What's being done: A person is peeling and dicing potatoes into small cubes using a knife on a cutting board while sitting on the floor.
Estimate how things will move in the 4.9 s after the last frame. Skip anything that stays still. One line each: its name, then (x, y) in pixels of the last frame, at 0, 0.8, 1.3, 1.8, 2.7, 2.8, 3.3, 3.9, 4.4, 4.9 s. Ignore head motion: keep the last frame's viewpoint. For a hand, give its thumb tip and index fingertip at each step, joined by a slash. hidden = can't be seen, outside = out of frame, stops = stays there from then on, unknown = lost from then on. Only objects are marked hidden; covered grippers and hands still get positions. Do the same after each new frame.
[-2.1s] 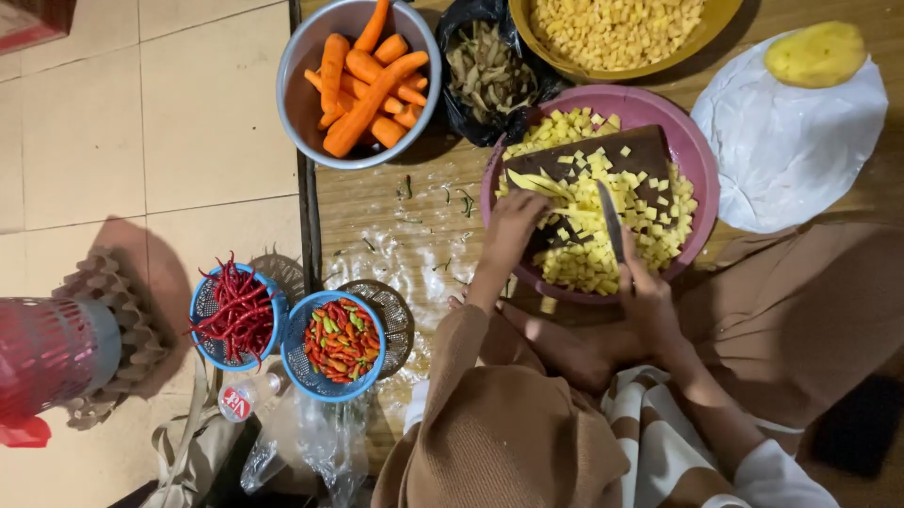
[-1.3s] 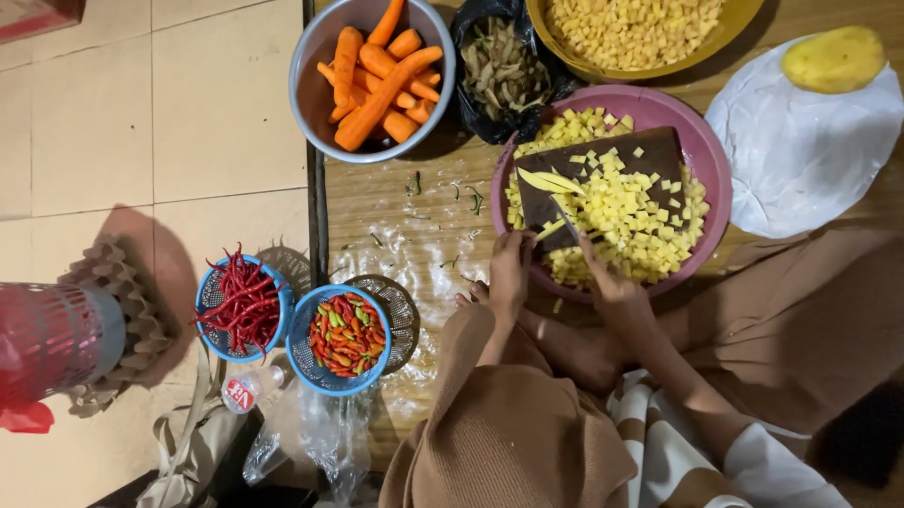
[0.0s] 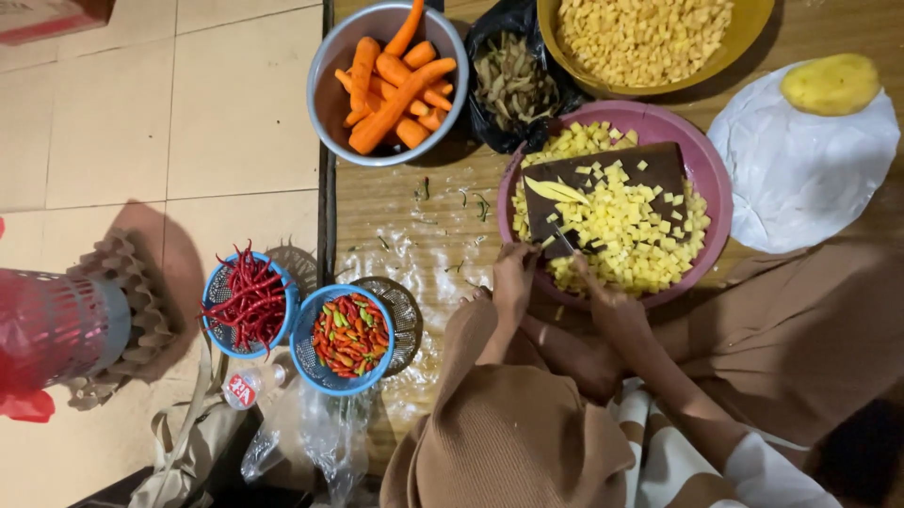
kitchen knife: (566, 244) (553, 249) (554, 247) (643, 234) (579, 224) (582, 223) (586, 240) (575, 242) (567, 240) (565, 246)
potato strip: (547, 192) (547, 192) (547, 192) (564, 189) (546, 232) (560, 239) (556, 234) (551, 236) (548, 234) (543, 235)
left hand: (538, 253)/(539, 255) (535, 248)/(533, 246) (545, 258)/(541, 254) (544, 196)/(545, 177) (527, 244)/(529, 238) (534, 255)/(537, 248) (537, 257)/(534, 247) (532, 255)/(534, 250) (534, 250)/(535, 247) (536, 244)/(532, 234)
right hand: (596, 295)/(576, 260) (587, 296)/(563, 261) (584, 294)/(567, 261) (655, 277)/(651, 239) (605, 276)/(588, 225) (611, 267)/(596, 229) (609, 285)/(585, 250) (609, 293)/(579, 262) (591, 292)/(566, 251) (585, 292)/(569, 256)

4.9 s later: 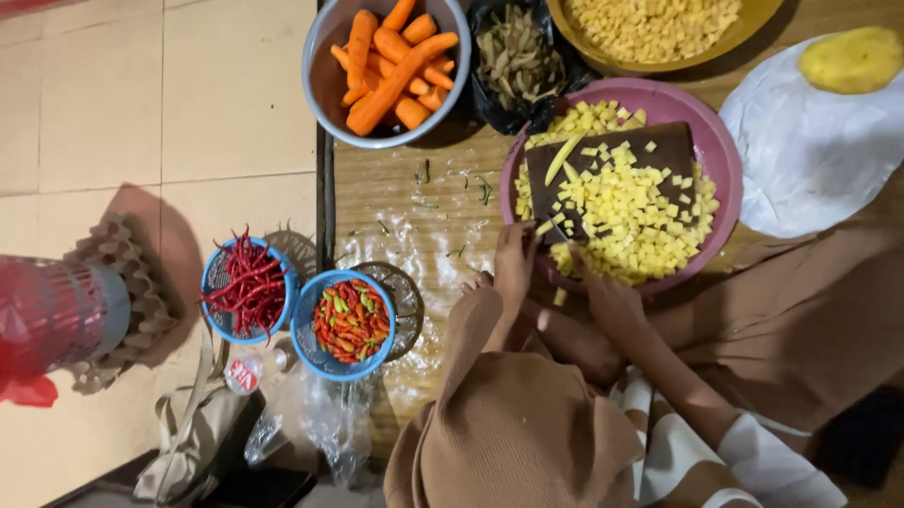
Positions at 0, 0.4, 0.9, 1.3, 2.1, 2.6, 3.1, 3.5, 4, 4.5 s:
kitchen knife: (568, 238) (572, 233) (564, 243) (558, 240) (554, 255) (577, 224) (570, 231) (571, 235) (564, 240) (574, 240)
potato strip: (561, 158) (561, 158) (561, 158) (561, 158) (548, 149) (556, 216) (558, 223) (554, 222) (548, 224) (561, 226)
left hand: (539, 236)/(535, 226) (540, 233)/(539, 227) (541, 238)/(536, 241) (544, 236)/(537, 240) (523, 179)/(522, 168) (535, 242)/(532, 237) (529, 247)/(527, 239) (531, 247)/(530, 240) (534, 241)/(532, 237) (549, 242)/(547, 238)
right hand: (587, 284)/(572, 248) (588, 280)/(565, 240) (590, 287)/(569, 250) (583, 284)/(571, 251) (592, 294)/(569, 261) (606, 271)/(579, 234) (602, 286)/(579, 248) (598, 281)/(579, 246) (591, 283)/(570, 253) (607, 287)/(581, 251)

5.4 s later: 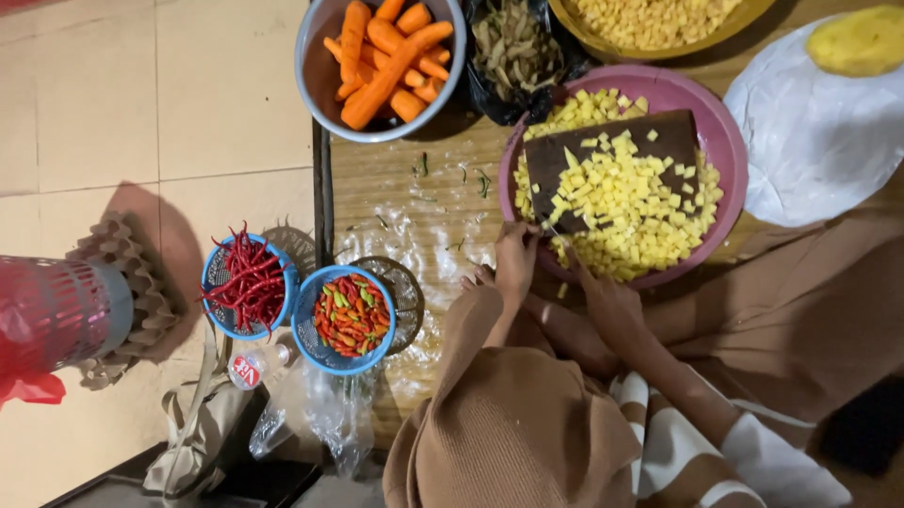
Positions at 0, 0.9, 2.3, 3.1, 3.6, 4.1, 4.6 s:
kitchen knife: (561, 240) (631, 223) (574, 227) (572, 238) (573, 235) (570, 250) (566, 249)
short potato sliver: (571, 159) (567, 162) (545, 222) (549, 225) (551, 229) (553, 234) hidden
left hand: (536, 234)/(537, 233) (561, 164)/(575, 147) (535, 234)/(534, 237) (542, 229)/(537, 233) (541, 238)/(539, 243) (547, 234)/(540, 242) (542, 234)/(540, 235)
right hand: (596, 289)/(573, 255) (636, 265)/(633, 228) (603, 287)/(585, 247) (602, 280)/(578, 245) (614, 294)/(587, 254) (610, 298)/(583, 257) (606, 301)/(580, 265)

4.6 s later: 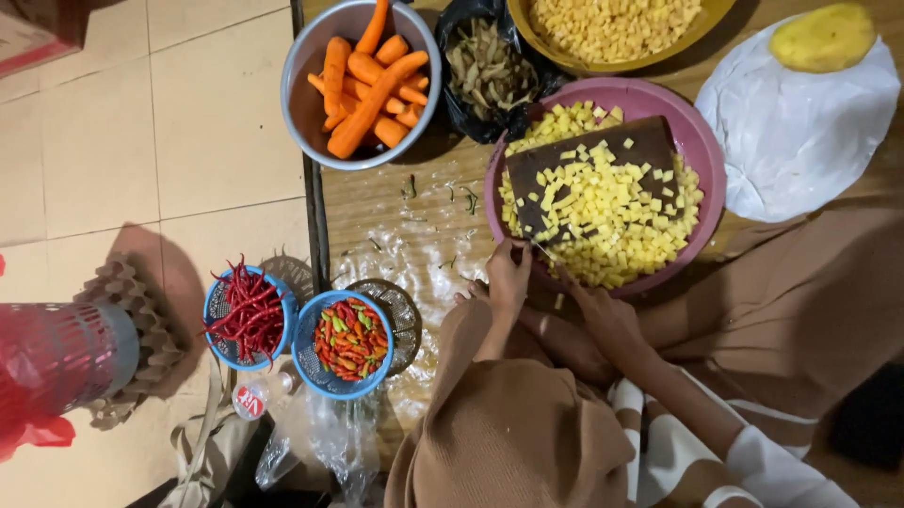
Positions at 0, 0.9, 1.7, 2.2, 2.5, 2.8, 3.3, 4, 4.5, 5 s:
kitchen knife: (551, 260) (697, 226) (705, 222) (706, 235) (696, 232) (697, 229) (695, 230) (689, 227) stops
pile of diced potato cubes: (600, 195) (602, 200) (629, 199) (620, 197) (625, 194) (631, 175) (616, 179) (633, 171) (640, 177) (625, 176)
left hand: (526, 247)/(524, 248) (567, 209)/(523, 173) (638, 192)/(599, 151) (629, 244)/(591, 178) (642, 226)/(619, 173) (632, 186)/(645, 159) (609, 178)/(606, 119) (572, 137)/(593, 115) (638, 197)/(644, 161) (587, 164)/(551, 132)
right hand: (593, 308)/(566, 275) (689, 279)/(708, 227) (691, 267)/(723, 224) (692, 280)/(715, 239) (693, 276)/(708, 236) (691, 272)/(707, 233) (689, 278)/(703, 240) (687, 277)/(697, 237) (684, 270)/(695, 231) (687, 269)/(700, 230)

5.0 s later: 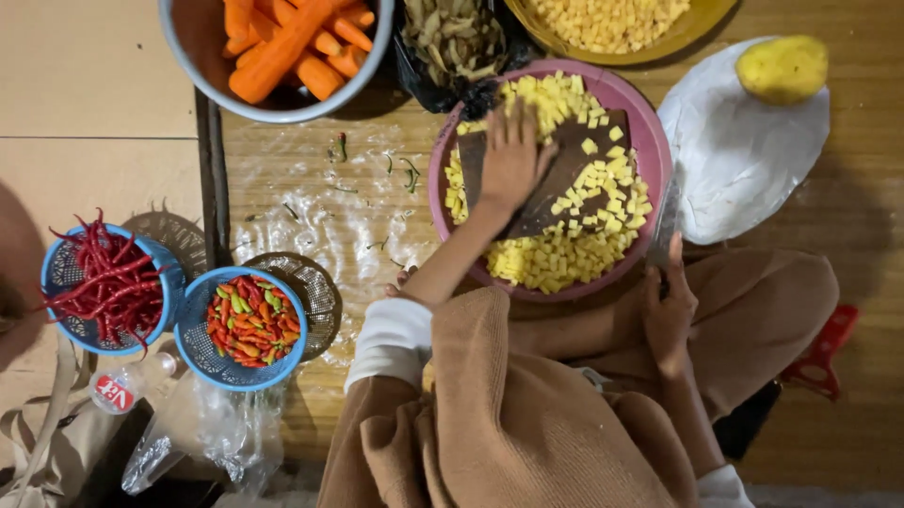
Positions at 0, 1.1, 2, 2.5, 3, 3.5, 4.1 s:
kitchen knife: (664, 223) (659, 223) (671, 226) (673, 226) (671, 223) (673, 225) (589, 153)
pile of diced potato cubes: (590, 162) (582, 161) (616, 184) (619, 189) (626, 197) (626, 205) (584, 217)
left hand: (563, 144)/(531, 101) (503, 108)/(503, 87) (612, 213)/(616, 172) (607, 229)/(632, 199) (638, 210)/(649, 163) (619, 220)/(637, 185) (537, 206)/(549, 197)
right hand: (653, 266)/(675, 230) (648, 271)/(667, 232) (653, 265)/(680, 231) (653, 265)/(682, 233) (658, 264)/(684, 231) (656, 262)/(682, 222) (604, 176)/(607, 137)

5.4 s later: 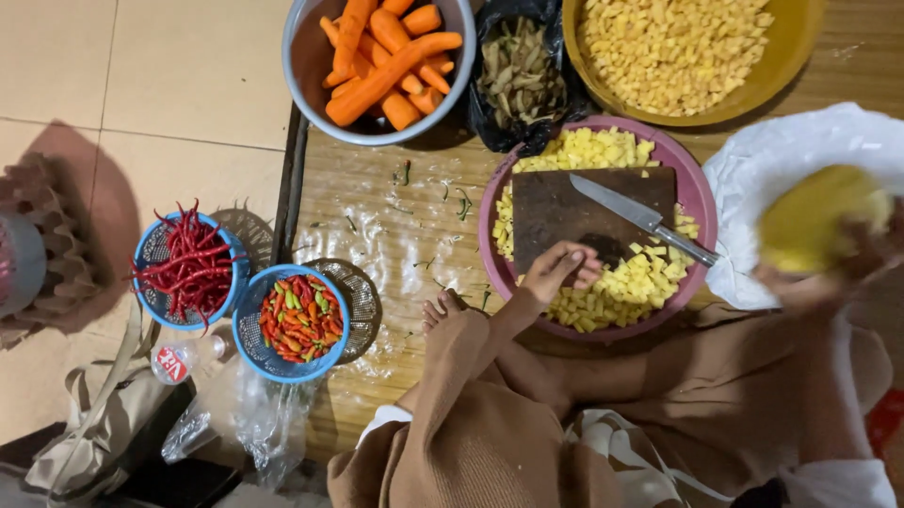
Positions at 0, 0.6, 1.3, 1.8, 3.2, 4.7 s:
kitchen knife: (638, 216) (637, 214) (639, 210) (643, 230) (574, 280) (566, 239)
whole peeled potato: (822, 220) (562, 269) (552, 280) (552, 255) (561, 266) (580, 260)
left hand: (578, 258)/(593, 254) (550, 257)/(563, 220) (529, 278)/(545, 235) (526, 230)/(521, 214) (553, 233)/(536, 233) (558, 240)/(545, 228)
right hand: (756, 244)/(843, 220) (657, 243)/(668, 218) (659, 244)/(691, 206) (637, 276)/(647, 254) (594, 344)/(598, 312) (581, 305)/(590, 265)

